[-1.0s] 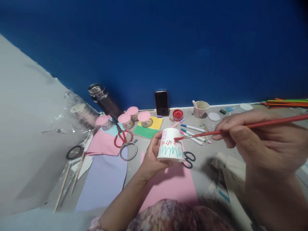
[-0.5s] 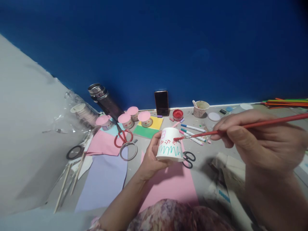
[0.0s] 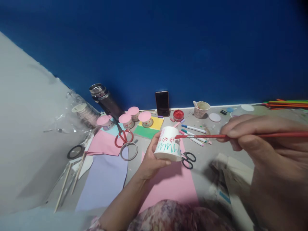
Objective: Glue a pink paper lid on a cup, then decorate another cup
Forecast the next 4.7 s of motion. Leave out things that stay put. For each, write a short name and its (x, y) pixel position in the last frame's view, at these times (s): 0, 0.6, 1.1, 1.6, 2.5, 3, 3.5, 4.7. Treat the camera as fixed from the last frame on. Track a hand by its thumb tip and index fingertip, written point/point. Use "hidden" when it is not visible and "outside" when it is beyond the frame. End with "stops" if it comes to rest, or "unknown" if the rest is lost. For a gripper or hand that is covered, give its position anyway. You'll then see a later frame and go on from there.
white paper cup with drawings: (168, 144) (168, 143) (168, 144) (169, 144) (173, 147) (167, 141) (171, 142) (175, 144)
long red paintbrush: (247, 135) (247, 143) (250, 131) (252, 120) (194, 156) (243, 126) (237, 140) (241, 145)
left hand: (173, 165)/(164, 132) (172, 164)/(164, 134) (172, 164)/(165, 132) (173, 165)/(165, 131) (174, 170)/(167, 130) (168, 154)/(160, 132) (170, 155)/(165, 132) (174, 158)/(169, 133)

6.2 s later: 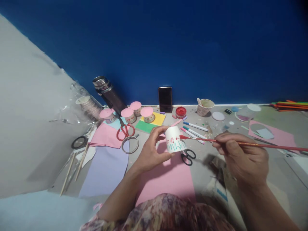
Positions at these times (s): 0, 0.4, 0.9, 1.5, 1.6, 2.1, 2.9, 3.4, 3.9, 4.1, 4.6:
long red paintbrush: (245, 144) (244, 144) (245, 144) (245, 144) (245, 145) (250, 142) (251, 145) stops

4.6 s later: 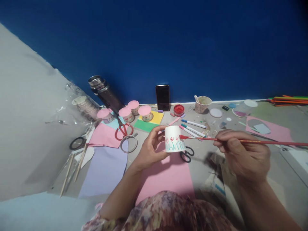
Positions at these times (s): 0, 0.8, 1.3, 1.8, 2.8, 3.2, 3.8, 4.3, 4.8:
right hand: (227, 138)/(221, 140) (225, 139)/(218, 140) (228, 139)/(222, 140) (228, 139)/(223, 140) (225, 140)/(219, 142) (224, 140)/(218, 141) (227, 141)/(220, 142) (225, 141)/(219, 142) (228, 145)/(223, 144)

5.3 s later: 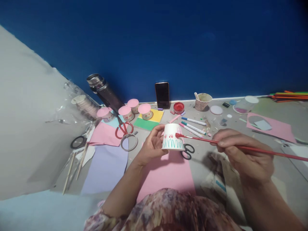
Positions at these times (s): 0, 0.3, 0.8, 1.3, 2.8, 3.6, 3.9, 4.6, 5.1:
long red paintbrush: (244, 147) (244, 148) (246, 146) (247, 146) (249, 141) stops
right hand: (225, 147)/(221, 148) (224, 146)/(220, 147) (228, 145)/(223, 145) (228, 146)/(224, 145) (226, 139)/(224, 138) (228, 139)/(224, 139) (227, 139)/(223, 138) (228, 137)/(224, 137) (224, 139)/(222, 138)

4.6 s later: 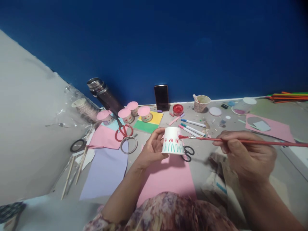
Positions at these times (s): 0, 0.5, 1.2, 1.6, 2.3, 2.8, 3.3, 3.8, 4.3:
white paper cup with drawings: (172, 141) (172, 141) (172, 140) (172, 140) (180, 144) (180, 149) (169, 141) stops
long red paintbrush: (247, 141) (245, 142) (244, 143) (246, 142) (199, 150) (195, 155) (241, 144) (233, 142) (231, 145)
left hand: (171, 157)/(166, 131) (171, 156)/(166, 131) (170, 156)/(166, 131) (169, 155)/(165, 130) (177, 163)/(172, 130) (176, 162)/(178, 136) (167, 151)/(168, 132) (168, 150)/(168, 129) (166, 153)/(169, 131)
right hand: (226, 139)/(223, 138) (223, 140)/(220, 139) (225, 141)/(221, 140) (227, 139)/(223, 139) (182, 158)/(185, 131) (182, 161)/(179, 135) (225, 138)/(214, 137) (213, 140)/(209, 140) (207, 144)/(204, 143)

